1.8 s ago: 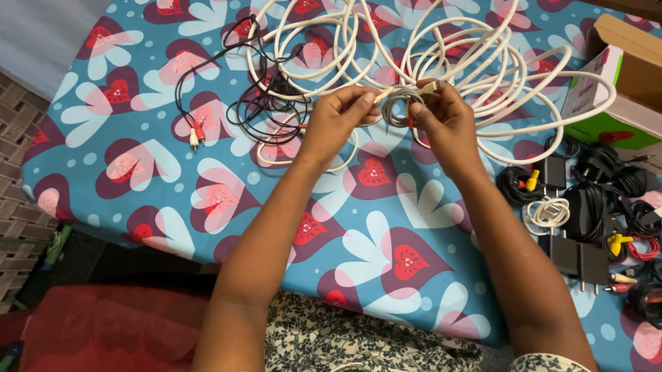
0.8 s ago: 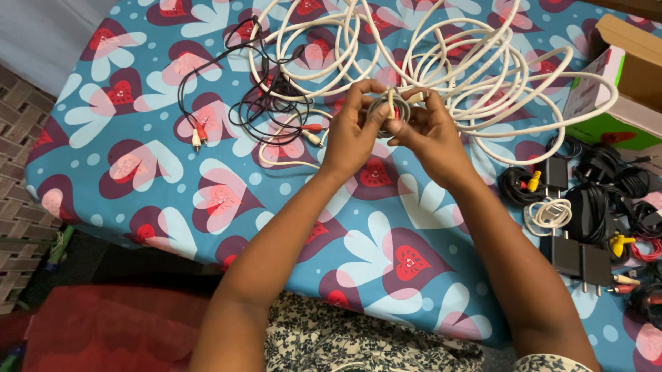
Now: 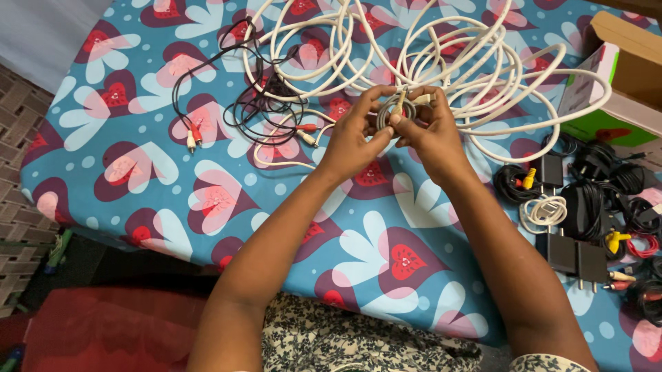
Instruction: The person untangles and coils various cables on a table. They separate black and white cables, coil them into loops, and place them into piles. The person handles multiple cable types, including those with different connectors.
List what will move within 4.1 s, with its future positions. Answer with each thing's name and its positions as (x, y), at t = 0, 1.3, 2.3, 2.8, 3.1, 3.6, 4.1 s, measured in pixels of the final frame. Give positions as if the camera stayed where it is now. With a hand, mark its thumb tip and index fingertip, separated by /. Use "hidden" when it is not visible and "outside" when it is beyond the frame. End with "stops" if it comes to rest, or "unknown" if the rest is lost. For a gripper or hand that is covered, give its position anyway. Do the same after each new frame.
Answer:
coiled grey RCA cable: (396, 114) (383, 125) (595, 207) (616, 279) (611, 263) (610, 264) (603, 283)
left hand: (389, 130)/(393, 89) (376, 130)/(378, 108) (570, 200)/(575, 181) (599, 268)/(596, 254) (598, 248)/(597, 237) (596, 259)/(596, 240) (398, 138)/(394, 133)
right hand: (395, 119)/(411, 98) (393, 120)/(397, 97) (600, 208)/(612, 184) (619, 282)/(634, 266) (614, 265)/(620, 253) (616, 272)/(618, 254) (447, 196)/(445, 174)

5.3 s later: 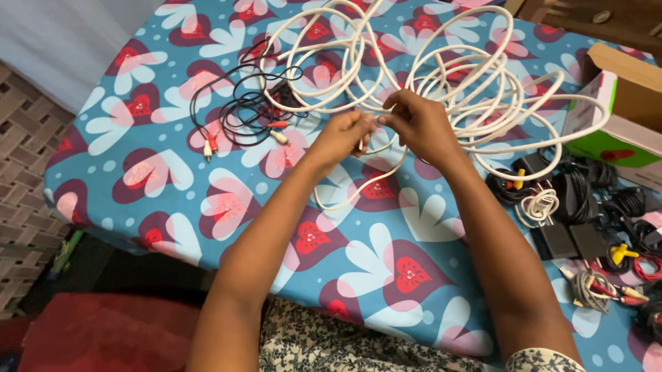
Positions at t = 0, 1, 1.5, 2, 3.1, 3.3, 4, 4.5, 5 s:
thin white cable: (372, 170) (346, 155) (400, 127) (349, 104) (314, 92) (314, 87) (399, 68) (375, 123) (373, 124)
long thick white cable: (450, 83) (450, 83) (450, 83) (450, 83) (449, 83) (448, 65) stops
left hand: (372, 113)/(377, 124) (313, 82)/(321, 80) (384, 131)/(390, 137) (313, 88)/(328, 79) (279, 82)/(288, 79) (283, 78)/(298, 77) (344, 97)/(357, 98) (367, 106)/(382, 110) (360, 112)/(376, 113)
right hand: (385, 117)/(391, 110) (354, 152)/(345, 156) (416, 109)/(426, 105) (383, 138)/(378, 134) (434, 142)/(426, 127) (452, 96)/(447, 92) (515, 41)/(500, 57) (400, 121)/(386, 104) (404, 132)/(387, 120)

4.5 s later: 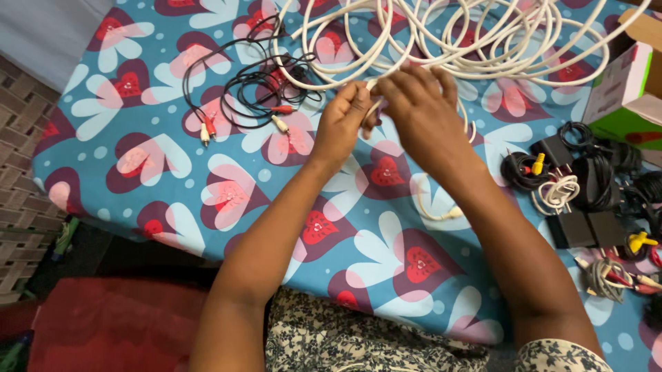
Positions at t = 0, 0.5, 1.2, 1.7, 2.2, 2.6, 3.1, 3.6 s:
thin white cable: (373, 105) (371, 105) (381, 107) (380, 115) (351, 104) (373, 105) (358, 87) (324, 112)
left hand: (364, 88)/(381, 92) (357, 94)/(375, 95) (378, 112)/(388, 114) (380, 117)/(390, 115) (328, 76)/(334, 69) (355, 118)/(365, 107) (338, 85)/(336, 61) (309, 65)/(286, 39)
right hand: (400, 106)/(385, 87) (405, 117)/(387, 104) (387, 109)/(390, 89) (392, 114)/(388, 105) (386, 143)/(387, 139) (486, 74)/(480, 73) (482, 87)/(471, 82) (357, 189)/(359, 187)

